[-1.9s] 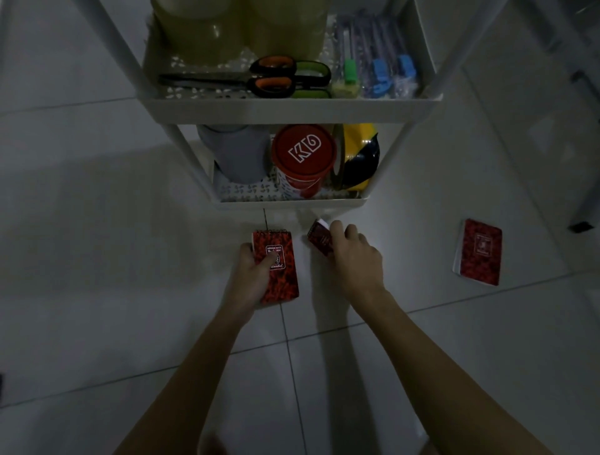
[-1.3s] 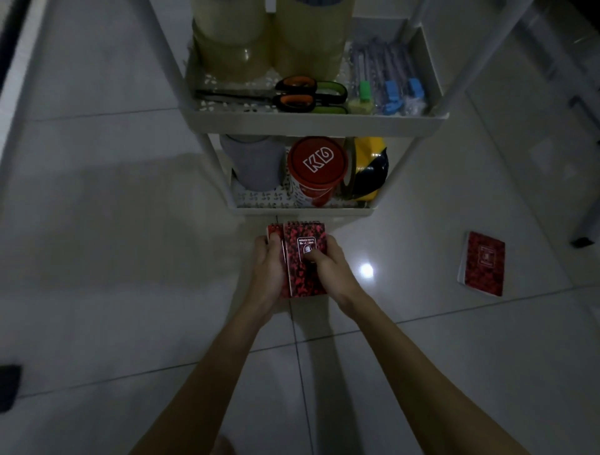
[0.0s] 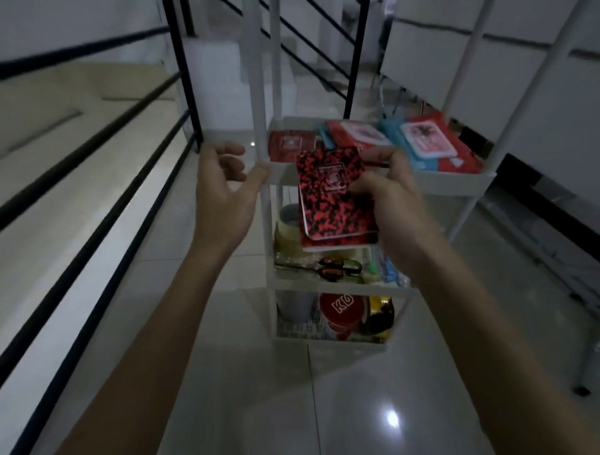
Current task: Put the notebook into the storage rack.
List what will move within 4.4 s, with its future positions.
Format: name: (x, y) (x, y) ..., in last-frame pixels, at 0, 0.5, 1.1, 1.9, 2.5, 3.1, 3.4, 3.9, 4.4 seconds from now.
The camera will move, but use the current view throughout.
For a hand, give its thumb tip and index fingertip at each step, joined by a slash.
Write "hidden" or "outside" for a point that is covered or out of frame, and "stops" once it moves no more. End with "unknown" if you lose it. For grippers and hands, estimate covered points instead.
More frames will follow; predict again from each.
red patterned notebook: (337, 218) (286, 149) hidden hidden hidden hidden hidden hidden hidden
red patterned notebook: (336, 193) (293, 131) (292, 139) (292, 139) (292, 139) (292, 139) (292, 139) hidden hidden
red patterned notebook: (491, 408) (491, 408) (491, 408) (491, 408) (483, 400) (564, 287) outside (286, 70) (262, 32)
left hand: (263, 161)/(246, 156) (275, 157)/(268, 136) (291, 180)/(283, 176) (472, 393)/(473, 392) (454, 401)/(457, 399) (486, 302)/(493, 305) (389, 127)/(405, 109) (219, 138)/(226, 130) (259, 159)/(255, 136)
right hand: (356, 186)/(359, 160) (310, 110)/(310, 110) (310, 121)/(312, 121) (486, 386)/(487, 387) (458, 410)/(490, 388) (530, 317)/(499, 279) (504, 135)/(468, 91) (321, 134)/(314, 145) (296, 175)/(309, 152)

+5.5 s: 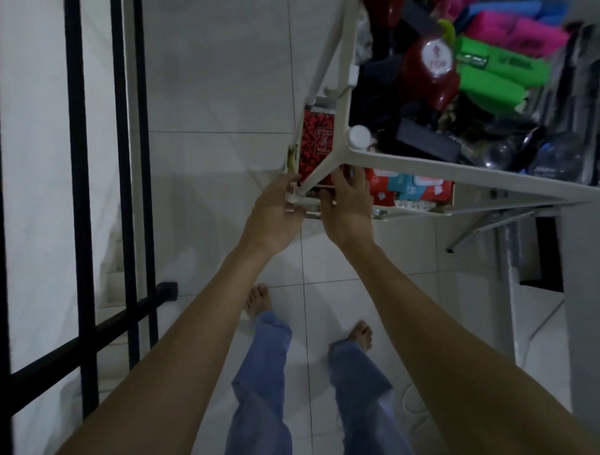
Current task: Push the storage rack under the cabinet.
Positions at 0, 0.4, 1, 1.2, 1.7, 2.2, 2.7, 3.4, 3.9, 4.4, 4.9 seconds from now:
white tiered storage rack: (427, 150) (427, 150) (427, 150) (428, 121) (459, 123) (532, 131) (558, 139) (557, 126) (579, 82) (592, 71) outside
left hand: (303, 204)/(303, 175) (309, 215)/(317, 188) (466, 189)/(341, 43) (469, 184)/(352, 40) (481, 154)/(422, 7) (552, 50)/outside (595, 29)/outside (574, 45)/outside outside outside outside
right hand: (327, 192)/(330, 163) (442, 240)/(437, 211) outside (591, 123)/outside outside outside outside outside outside outside outside

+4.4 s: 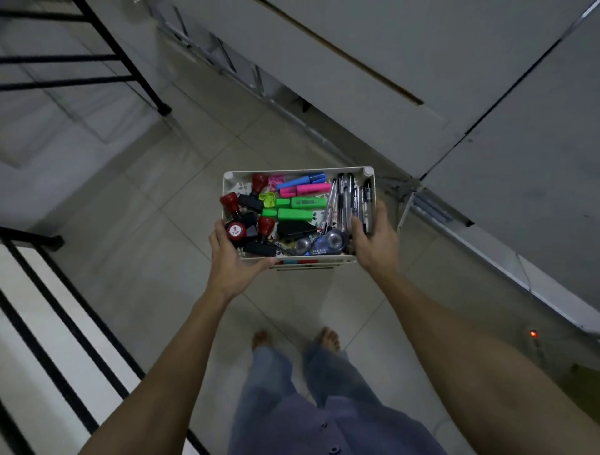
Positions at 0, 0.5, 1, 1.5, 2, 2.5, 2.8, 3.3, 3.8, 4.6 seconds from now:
white tiered storage rack: (299, 219) (355, 192) (372, 178) (367, 166) (362, 128) (367, 118) (384, 115) (389, 110) (383, 118) (376, 161)
left hand: (277, 260)/(232, 220) (313, 207)/(296, 146) (325, 164)/(341, 110) (322, 155)/(326, 106) (340, 139)/(303, 106) (350, 125)/(315, 94) (355, 113)/(337, 73) (352, 95)/(346, 54) (307, 154)/(313, 148) (332, 190)/(335, 183)
right hand: (354, 214)/(374, 201) (394, 219)/(426, 228) (389, 205)/(419, 232) (388, 187)/(426, 208) (408, 119)/(441, 119) (423, 104)/(447, 108) (431, 118)/(464, 121) (437, 114)/(455, 131) (378, 186)/(387, 182) (354, 209)/(361, 203)

